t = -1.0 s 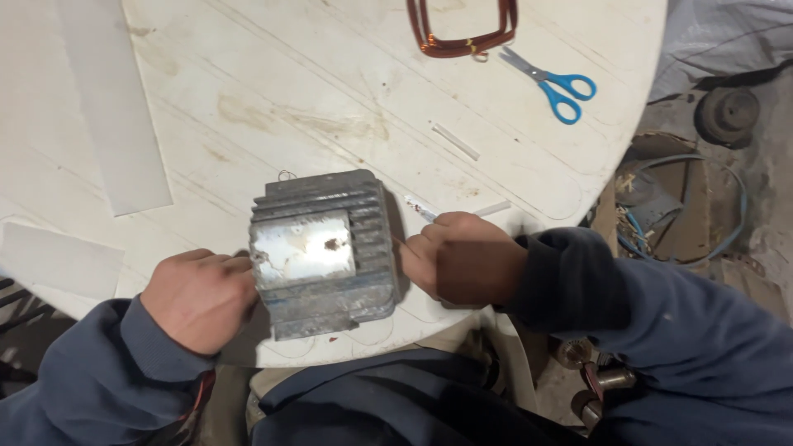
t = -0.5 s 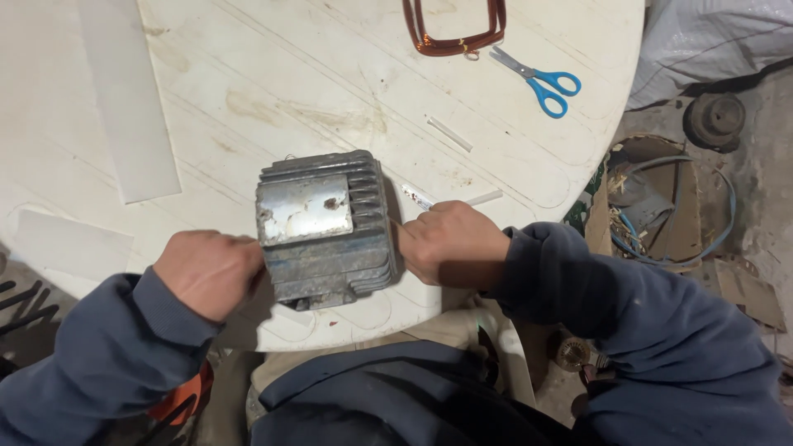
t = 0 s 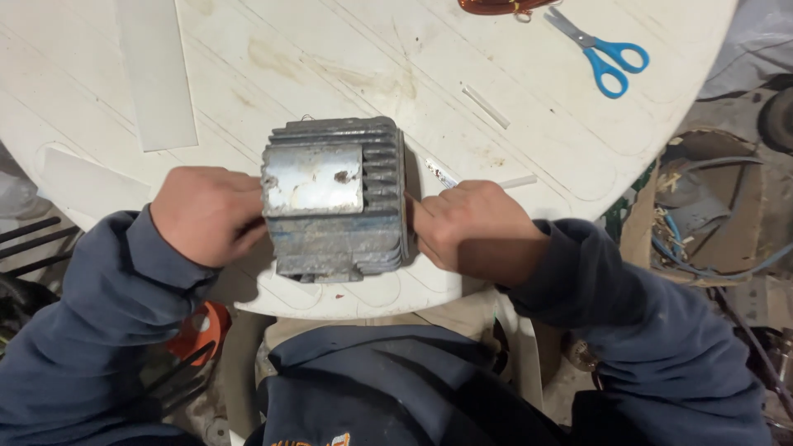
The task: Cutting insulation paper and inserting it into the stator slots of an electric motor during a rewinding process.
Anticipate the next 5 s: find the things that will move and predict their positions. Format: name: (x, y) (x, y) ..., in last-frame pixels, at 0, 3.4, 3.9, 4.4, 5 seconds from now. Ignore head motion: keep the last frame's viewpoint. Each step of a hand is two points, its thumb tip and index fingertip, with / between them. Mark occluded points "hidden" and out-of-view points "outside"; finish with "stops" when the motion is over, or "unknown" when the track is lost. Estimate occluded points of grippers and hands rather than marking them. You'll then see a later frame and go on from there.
grey finned motor stator with copper windings: (337, 199) (314, 192) (336, 169) (279, 223) (283, 220)
left hand: (263, 223)/(272, 207) (217, 198)/(225, 176) unknown
right hand: (423, 228)/(431, 221) (434, 185)/(417, 171) (436, 185)/(425, 176) (437, 183)/(421, 170) (438, 176)/(418, 165)

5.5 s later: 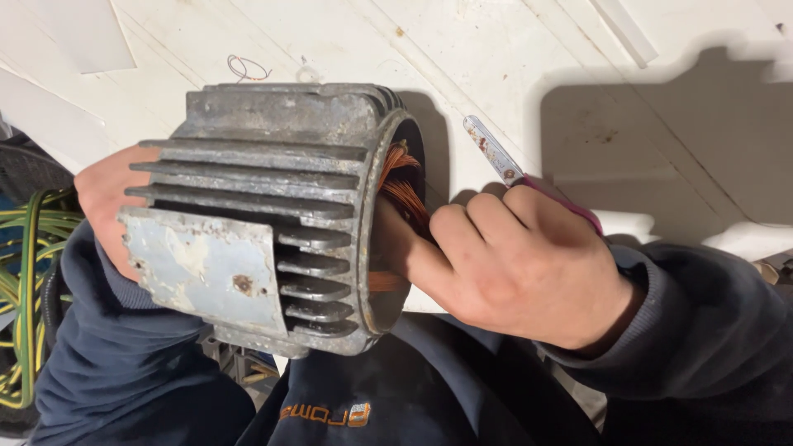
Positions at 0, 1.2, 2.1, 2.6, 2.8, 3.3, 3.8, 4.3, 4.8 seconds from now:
grey finned motor stator with copper windings: (275, 219) (316, 254) (310, 255) (307, 253) (297, 247) (288, 248) (289, 252) stops
left hand: (205, 204)/(205, 185) (254, 247)/(256, 218) (248, 253)/(243, 226) (251, 250)/(246, 228) (248, 248)/(247, 221) (242, 236)/(240, 205) (221, 238)/(231, 211) (240, 248)/(268, 219) (223, 240)/(246, 203)
right hand: (449, 228)/(419, 201) (461, 270)/(476, 275) (445, 286)/(460, 299) (419, 300)/(420, 260) (428, 291)/(395, 233) (453, 279)/(398, 216) (449, 276)/(411, 233) (451, 279)/(423, 242) (444, 277)/(408, 243)

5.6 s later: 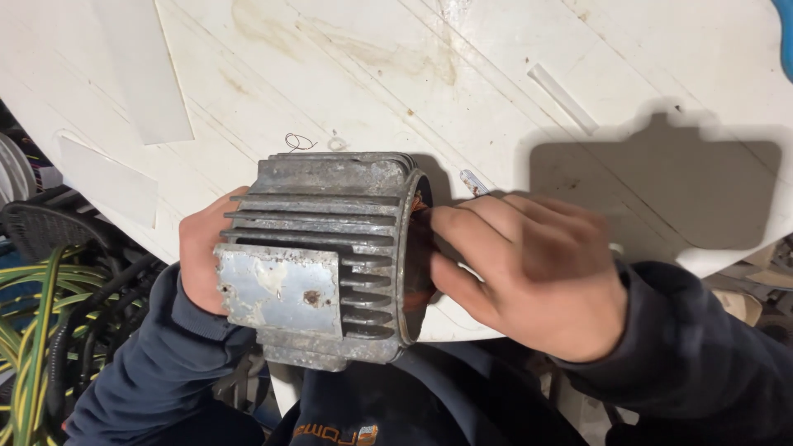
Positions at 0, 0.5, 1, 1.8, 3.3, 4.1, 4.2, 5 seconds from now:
grey finned motor stator with copper windings: (325, 259) (321, 250) (321, 245) (330, 248) (320, 239) (330, 248) (338, 248) (327, 255)
left hand: (291, 249)/(286, 211) (282, 237)/(287, 215) (272, 235)/(276, 208) (282, 245)/(279, 220) (255, 230)/(259, 206) (261, 249)/(293, 234) (261, 234)/(294, 239) (281, 277)/(291, 262)
right hand: (432, 260)/(443, 223) (438, 248)/(438, 220) (443, 248)/(445, 229) (444, 227)/(455, 236) (454, 234)/(462, 229) (462, 234)/(474, 234) (463, 236)/(476, 237) (465, 255)/(440, 231)

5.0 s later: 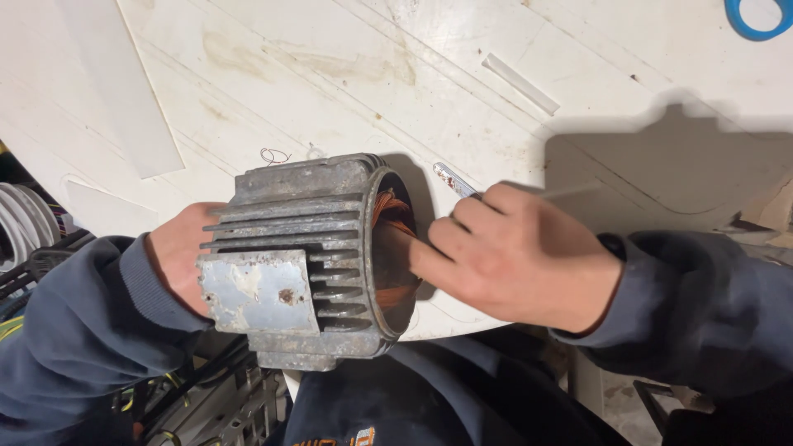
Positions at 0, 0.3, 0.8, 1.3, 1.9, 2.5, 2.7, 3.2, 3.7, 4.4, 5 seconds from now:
grey finned motor stator with copper windings: (310, 260) (312, 260) (307, 269) (309, 270) (306, 277) (323, 290) (316, 289) (325, 292) (330, 285) (321, 268) (316, 252)
left hand: (268, 284)/(278, 268) (268, 288)/(276, 269) (270, 286)/(290, 265) (272, 273)/(290, 254) (216, 235)/(262, 236) (223, 279)/(253, 267) (259, 306)/(280, 280) (281, 297)/(299, 276) (275, 300)/(287, 281) (257, 257)/(255, 250) (257, 249)/(273, 241)
right hand: (447, 254)/(420, 230) (443, 264)/(411, 225) (441, 259)/(415, 232) (450, 247)/(412, 221) (440, 258)/(448, 240) (448, 236)/(467, 207) (444, 246)/(454, 216) (449, 259)/(429, 223) (451, 252)/(431, 227) (441, 300)/(419, 257) (437, 276)/(416, 238)

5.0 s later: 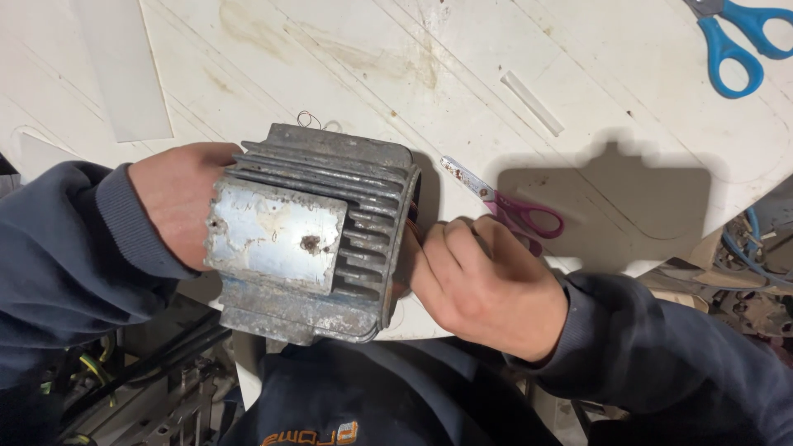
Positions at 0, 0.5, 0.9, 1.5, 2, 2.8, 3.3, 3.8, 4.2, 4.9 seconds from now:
grey finned motor stator with copper windings: (316, 235) (320, 235) (323, 237) (315, 241) (315, 242) (314, 243) (310, 254) (322, 257) (315, 252) (314, 255)
left hand: (243, 229)/(262, 222) (244, 241)/(254, 229) (244, 240)/(248, 231) (251, 244)/(263, 233) (246, 235)/(242, 225) (220, 227)/(246, 213) (231, 255)/(250, 237) (240, 255)/(259, 236) (230, 245)/(240, 231) (205, 202)/(240, 202)
right hand: (445, 267)/(429, 227) (441, 266)/(431, 229) (452, 248)/(453, 227) (447, 265)/(444, 241) (450, 269)/(443, 257) (464, 242)/(468, 221) (456, 257)/(461, 227) (449, 283)/(450, 252) (447, 274)/(450, 239) (450, 270)/(448, 237)

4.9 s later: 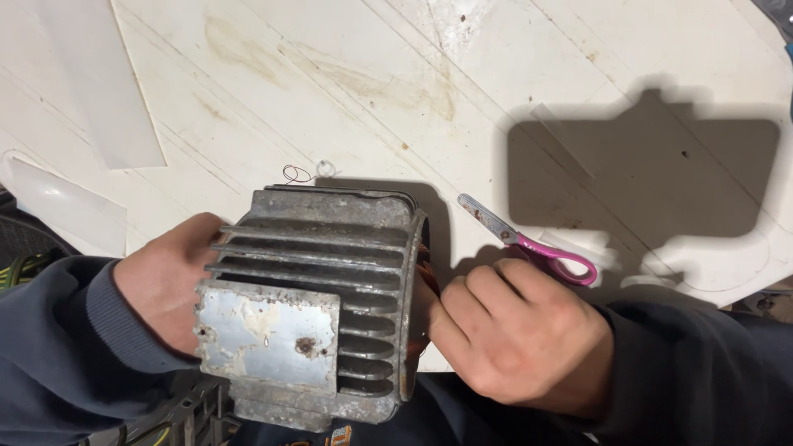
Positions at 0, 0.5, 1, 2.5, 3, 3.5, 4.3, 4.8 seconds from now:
grey finned motor stator with copper windings: (316, 306) (313, 308) (308, 296) (336, 326) (338, 317) (344, 317) (344, 317) (353, 318)
left hand: (215, 248)/(251, 243) (243, 303)/(266, 272) (246, 305)/(267, 288) (251, 314)/(243, 305) (241, 292)/(250, 276) (244, 297)/(235, 291) (250, 275)/(241, 276) (252, 281)/(253, 271)
right hand: (452, 333)/(451, 296) (439, 324)/(443, 293) (458, 331)/(427, 294) (434, 377)/(463, 375) (450, 374)/(450, 354) (422, 334)/(413, 310) (436, 348)/(428, 314) (445, 350)/(436, 326)

